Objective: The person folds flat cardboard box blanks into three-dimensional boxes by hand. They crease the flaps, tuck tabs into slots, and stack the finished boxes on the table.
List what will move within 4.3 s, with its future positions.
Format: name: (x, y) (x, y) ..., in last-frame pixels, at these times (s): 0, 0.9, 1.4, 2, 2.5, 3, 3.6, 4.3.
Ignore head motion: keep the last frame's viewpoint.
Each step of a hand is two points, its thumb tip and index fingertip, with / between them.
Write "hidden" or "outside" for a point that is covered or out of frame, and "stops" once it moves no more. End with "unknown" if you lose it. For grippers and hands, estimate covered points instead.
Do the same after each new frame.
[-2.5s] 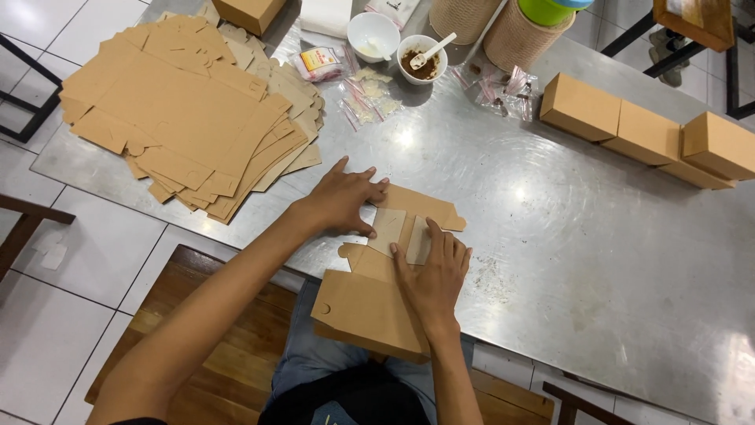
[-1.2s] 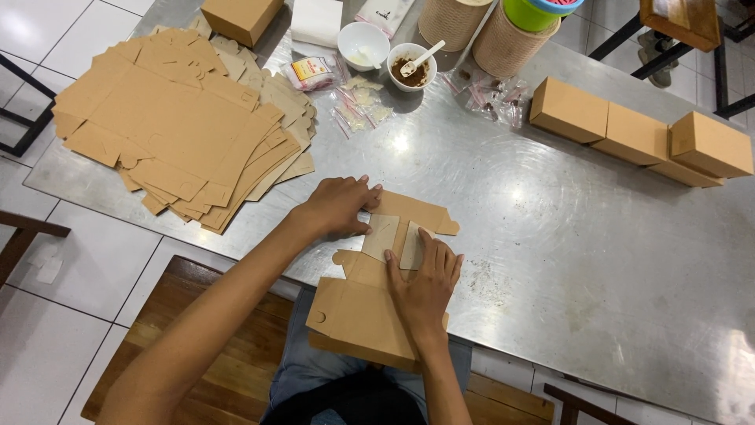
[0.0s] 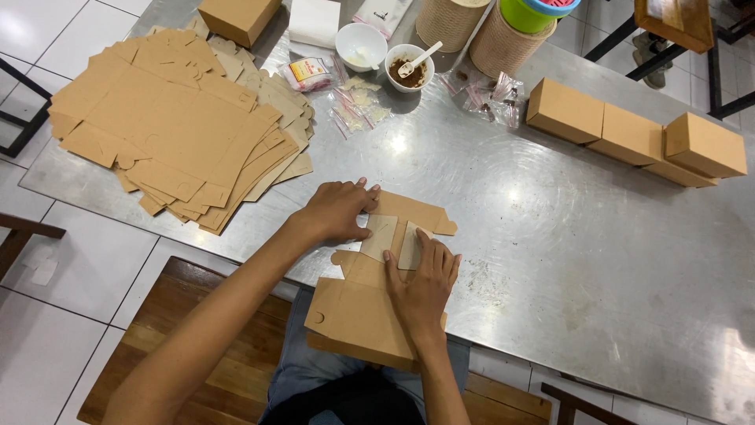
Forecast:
flat cardboard box blank: (376, 283) (377, 283) (380, 284) (384, 282) (387, 253) (424, 223) (397, 256) (384, 255)
left hand: (368, 237)/(377, 209) (366, 240)/(375, 210) (367, 245)/(379, 204) (401, 252)/(373, 196) (375, 216)/(376, 190) (436, 305)/(464, 308) (438, 311)/(444, 281) (432, 304)/(448, 266)
right hand: (390, 253)/(417, 232) (391, 254)/(417, 232) (393, 254)/(416, 234) (398, 249)/(423, 232) (451, 235)/(454, 219) (505, 240)/(492, 240) (494, 278)/(481, 264) (442, 299)/(474, 265)

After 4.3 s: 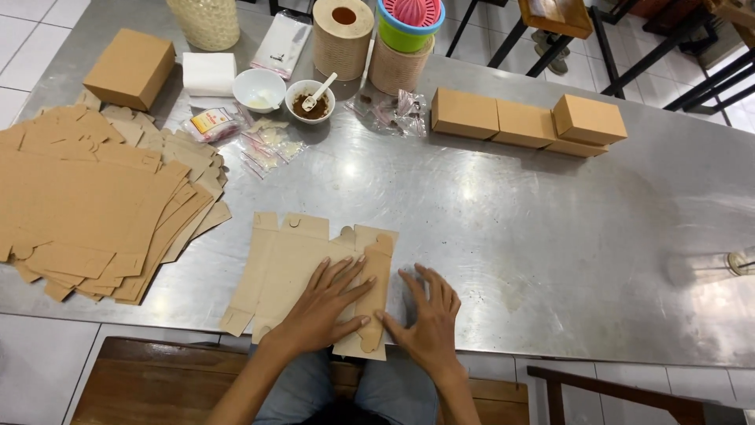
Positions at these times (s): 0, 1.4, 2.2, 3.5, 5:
left hand: (369, 320)/(377, 280) (371, 315)/(376, 276) (371, 315)/(374, 278) (366, 304)/(373, 276) (363, 306)/(370, 282)
right hand: (378, 313)/(401, 273) (380, 308)/(408, 263) (388, 255)/(413, 225) (382, 297)/(408, 258) (413, 280)/(415, 248)

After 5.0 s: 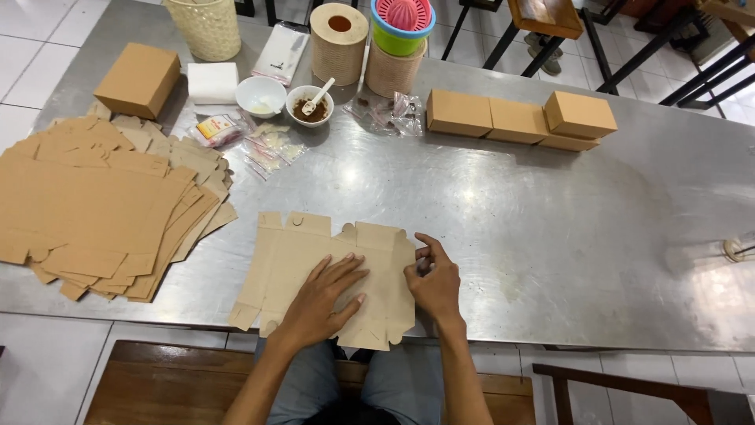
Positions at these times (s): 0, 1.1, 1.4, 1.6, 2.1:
flat cardboard box blank: (326, 279) (322, 241) (322, 242) (321, 242) (341, 249)
left hand: (366, 296)/(372, 274) (386, 278)/(373, 249) (386, 292)/(372, 253) (383, 303)/(372, 257) (312, 302)/(320, 269)
right hand: (413, 272)/(415, 241) (412, 279)/(409, 273) (397, 283)/(402, 269) (399, 281)/(398, 269) (421, 263)/(428, 251)

